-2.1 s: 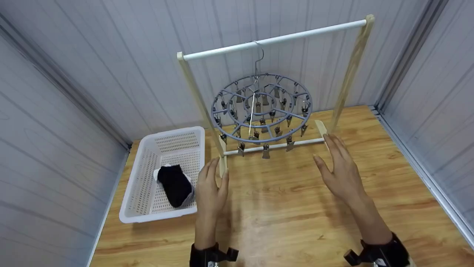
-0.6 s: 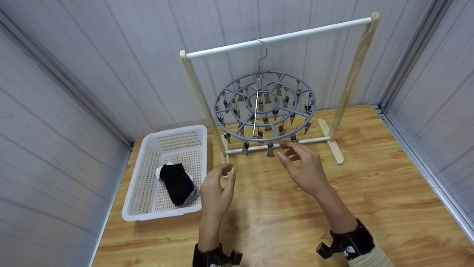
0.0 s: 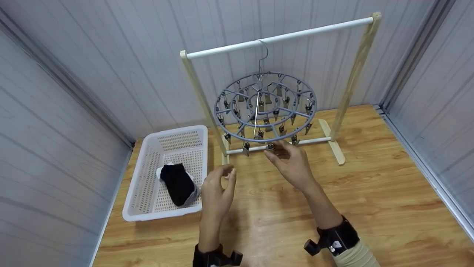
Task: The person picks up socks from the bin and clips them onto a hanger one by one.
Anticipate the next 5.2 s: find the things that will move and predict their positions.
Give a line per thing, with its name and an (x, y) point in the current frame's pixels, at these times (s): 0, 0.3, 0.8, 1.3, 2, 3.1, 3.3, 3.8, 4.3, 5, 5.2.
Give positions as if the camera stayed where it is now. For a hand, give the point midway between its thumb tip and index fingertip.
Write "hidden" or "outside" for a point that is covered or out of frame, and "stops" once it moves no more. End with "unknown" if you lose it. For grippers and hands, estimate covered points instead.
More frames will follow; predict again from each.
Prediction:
left hand: (232, 167) (232, 168) (232, 167) (221, 167) (195, 161) (166, 160) (166, 163) stops

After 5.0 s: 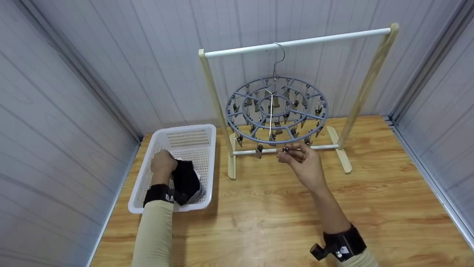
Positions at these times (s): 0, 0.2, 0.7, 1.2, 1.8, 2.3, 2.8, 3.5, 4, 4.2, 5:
black sock: (186, 180) (187, 180) (187, 179) (186, 180) (185, 178) (187, 176) (190, 172) (192, 163) (191, 158) (196, 157) (219, 162)
left hand: (170, 161) (171, 161) (175, 159) (176, 158) (177, 155) (178, 154) (178, 154) (177, 155) (185, 157) (189, 157) (214, 158)

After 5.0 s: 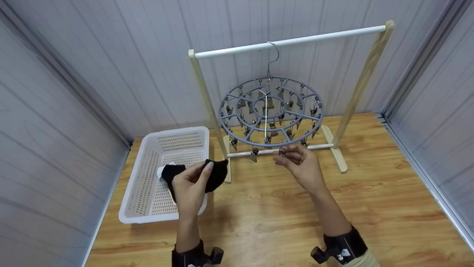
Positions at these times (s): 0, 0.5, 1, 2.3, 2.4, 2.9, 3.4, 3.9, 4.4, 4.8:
black sock: (215, 175) (235, 185) (247, 186) (256, 180) (256, 181) (257, 180) (257, 180) (261, 181) stops
left hand: (208, 162) (227, 166) (239, 167) (250, 161) (251, 161) (251, 161) (253, 162) (257, 163) stops

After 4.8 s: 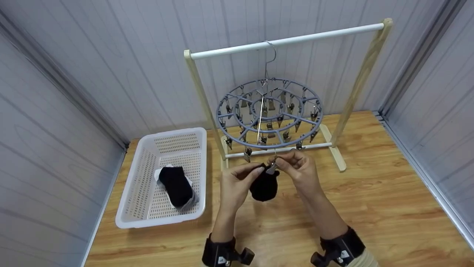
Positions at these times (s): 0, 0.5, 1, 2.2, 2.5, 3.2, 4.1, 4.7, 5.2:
black sock: (264, 184) (262, 186) (262, 186) (248, 184) (246, 184) (244, 185) (244, 184) (248, 185) (248, 181)
left hand: (259, 166) (258, 165) (257, 165) (243, 162) (242, 162) (241, 162) (242, 164) (241, 165) (237, 165)
right hand: (274, 159) (271, 161) (269, 159) (295, 147) (298, 145) (281, 150) (272, 155) stops

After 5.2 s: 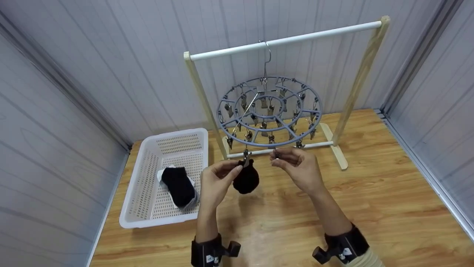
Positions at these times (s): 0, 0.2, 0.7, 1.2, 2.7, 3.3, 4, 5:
black sock: (246, 178) (244, 172) (254, 165) stops
left hand: (237, 164) (234, 163) (225, 159) (217, 157) (184, 162) (169, 171) (161, 173) (167, 168)

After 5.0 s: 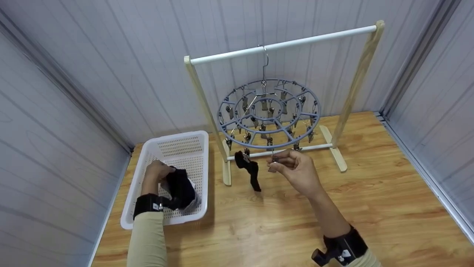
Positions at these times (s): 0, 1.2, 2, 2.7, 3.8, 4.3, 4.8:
black sock: (181, 188) (183, 184) (207, 179) (240, 187) (252, 189) (261, 191) (263, 194)
left hand: (170, 169) (173, 164) (192, 165) (228, 170) (246, 172) (252, 174) (255, 175)

